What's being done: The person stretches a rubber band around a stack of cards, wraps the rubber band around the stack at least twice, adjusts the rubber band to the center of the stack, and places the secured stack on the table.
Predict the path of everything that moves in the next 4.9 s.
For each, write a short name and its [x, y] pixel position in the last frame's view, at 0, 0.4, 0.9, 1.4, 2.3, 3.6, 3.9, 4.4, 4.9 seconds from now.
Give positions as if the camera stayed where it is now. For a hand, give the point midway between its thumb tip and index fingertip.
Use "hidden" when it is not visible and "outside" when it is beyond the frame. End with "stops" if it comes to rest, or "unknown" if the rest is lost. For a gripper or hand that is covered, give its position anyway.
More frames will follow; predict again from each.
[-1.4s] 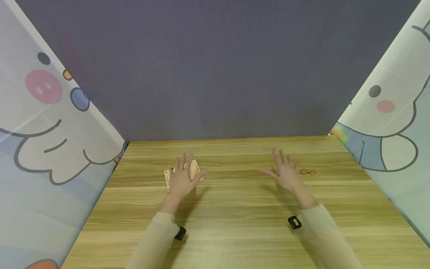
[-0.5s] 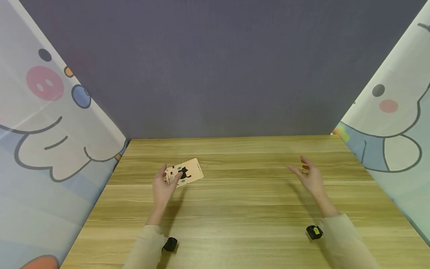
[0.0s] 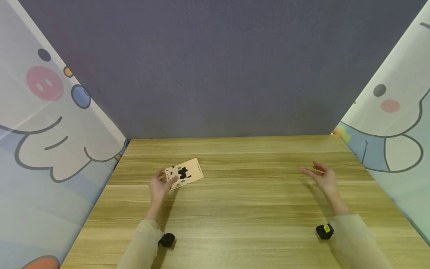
stack of beige cards with black cat print: [184, 173] [184, 173] [184, 173] [184, 173] [184, 172] [185, 173] [185, 173] [188, 172] [205, 169]
red rubber band: [310, 171] [310, 171] [310, 171] [308, 171] [309, 172] [297, 177] [292, 180] [283, 181] [280, 177]
left hand: [167, 175] [165, 177] [170, 179] [173, 181] [169, 181] [170, 178] [169, 178] [171, 178] [188, 173]
right hand: [314, 167] [318, 169] [320, 170] [318, 173] [320, 174] [306, 174] [300, 176] [290, 176] [282, 172]

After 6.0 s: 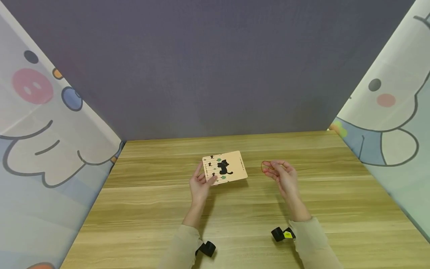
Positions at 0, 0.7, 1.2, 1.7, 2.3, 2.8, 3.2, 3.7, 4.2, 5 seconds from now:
stack of beige cards with black cat print: [224, 168] [227, 169] [228, 169] [228, 170] [228, 171] [227, 169] [228, 169] [232, 170] [234, 173] [238, 182]
red rubber band: [267, 167] [267, 161] [268, 162] [267, 164] [271, 159] [264, 167] [258, 174] [254, 171] stops
left hand: [208, 171] [210, 173] [211, 172] [210, 173] [210, 174] [210, 173] [211, 173] [214, 173] [216, 175] [221, 180]
right hand: [274, 164] [276, 166] [272, 161] [270, 166] [272, 162] [263, 168] [256, 174] [251, 172] [251, 169] [255, 156]

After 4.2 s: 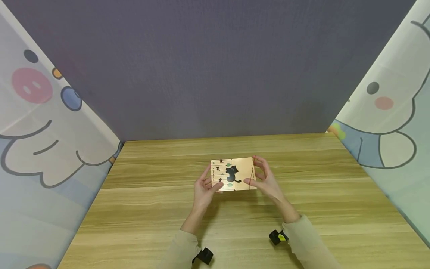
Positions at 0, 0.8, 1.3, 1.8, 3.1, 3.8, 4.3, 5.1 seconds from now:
stack of beige cards with black cat print: [233, 174] [237, 183] [239, 183] [241, 188] [245, 193] [242, 192] [238, 189] [229, 176]
red rubber band: [253, 171] [255, 170] [256, 171] [258, 174] [262, 188] [258, 183] [256, 184] [249, 175]
left hand: [215, 176] [220, 181] [221, 182] [222, 185] [227, 188] [223, 187] [220, 184] [210, 176]
right hand: [250, 170] [254, 157] [257, 149] [260, 147] [256, 165] [248, 167] [247, 172] [250, 173]

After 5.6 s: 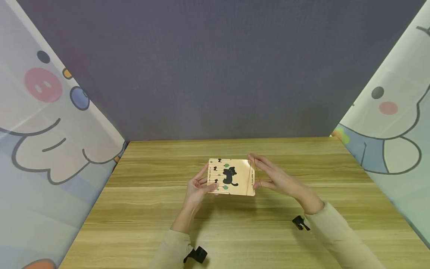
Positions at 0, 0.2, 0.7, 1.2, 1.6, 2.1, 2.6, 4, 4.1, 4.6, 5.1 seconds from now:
stack of beige cards with black cat print: [231, 176] [232, 177] [231, 177] [231, 175] [231, 171] [228, 166] stops
red rubber band: [251, 176] [252, 175] [250, 176] [250, 175] [248, 169] [245, 162] [245, 159] [244, 159] [245, 161] [242, 161] [242, 163]
left hand: [212, 176] [212, 176] [211, 177] [210, 176] [210, 173] [208, 170] [207, 166] stops
right hand: [252, 175] [251, 175] [253, 182] [249, 184] [244, 178] [247, 174] [255, 172] [247, 180] [245, 181] [252, 180] [260, 174]

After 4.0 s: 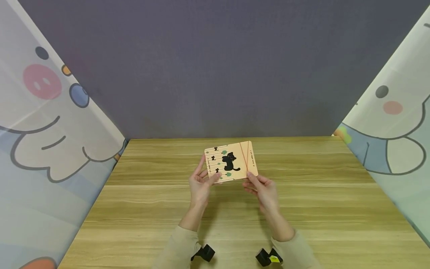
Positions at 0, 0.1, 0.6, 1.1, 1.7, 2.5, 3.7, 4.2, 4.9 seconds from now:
stack of beige cards with black cat print: [231, 162] [233, 163] [231, 162] [231, 164] [233, 166] [239, 168] [238, 167] [240, 168] [237, 166]
red rubber band: [245, 158] [246, 160] [243, 161] [243, 163] [246, 166] [250, 169] [247, 167] [248, 170] [244, 166]
left hand: [212, 166] [213, 166] [211, 166] [211, 167] [213, 169] [219, 169] [218, 168] [221, 169] [217, 167]
right hand: [248, 179] [246, 180] [253, 180] [262, 174] [253, 154] [247, 154] [247, 151] [241, 153] [254, 144]

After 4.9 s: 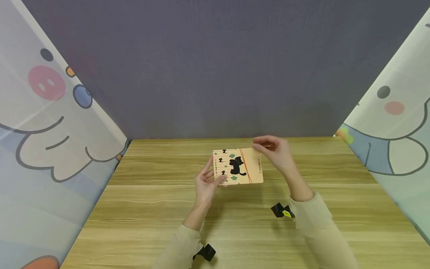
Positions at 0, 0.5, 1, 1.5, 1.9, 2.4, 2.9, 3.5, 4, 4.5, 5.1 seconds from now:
stack of beige cards with black cat print: [238, 166] [235, 161] [232, 157] [233, 157] [235, 158] [236, 159] [234, 159] [237, 161] stops
red rubber band: [245, 166] [242, 161] [240, 157] [241, 157] [243, 158] [242, 159] [240, 159] [242, 161] stops
left hand: [218, 167] [215, 164] [213, 160] [213, 159] [215, 160] [217, 161] [215, 161] [218, 162] [217, 163] [219, 163] [220, 163]
right hand: [255, 144] [264, 154] [264, 172] [257, 180] [251, 178] [242, 180] [246, 179] [241, 181] [243, 180] [238, 181] [236, 182]

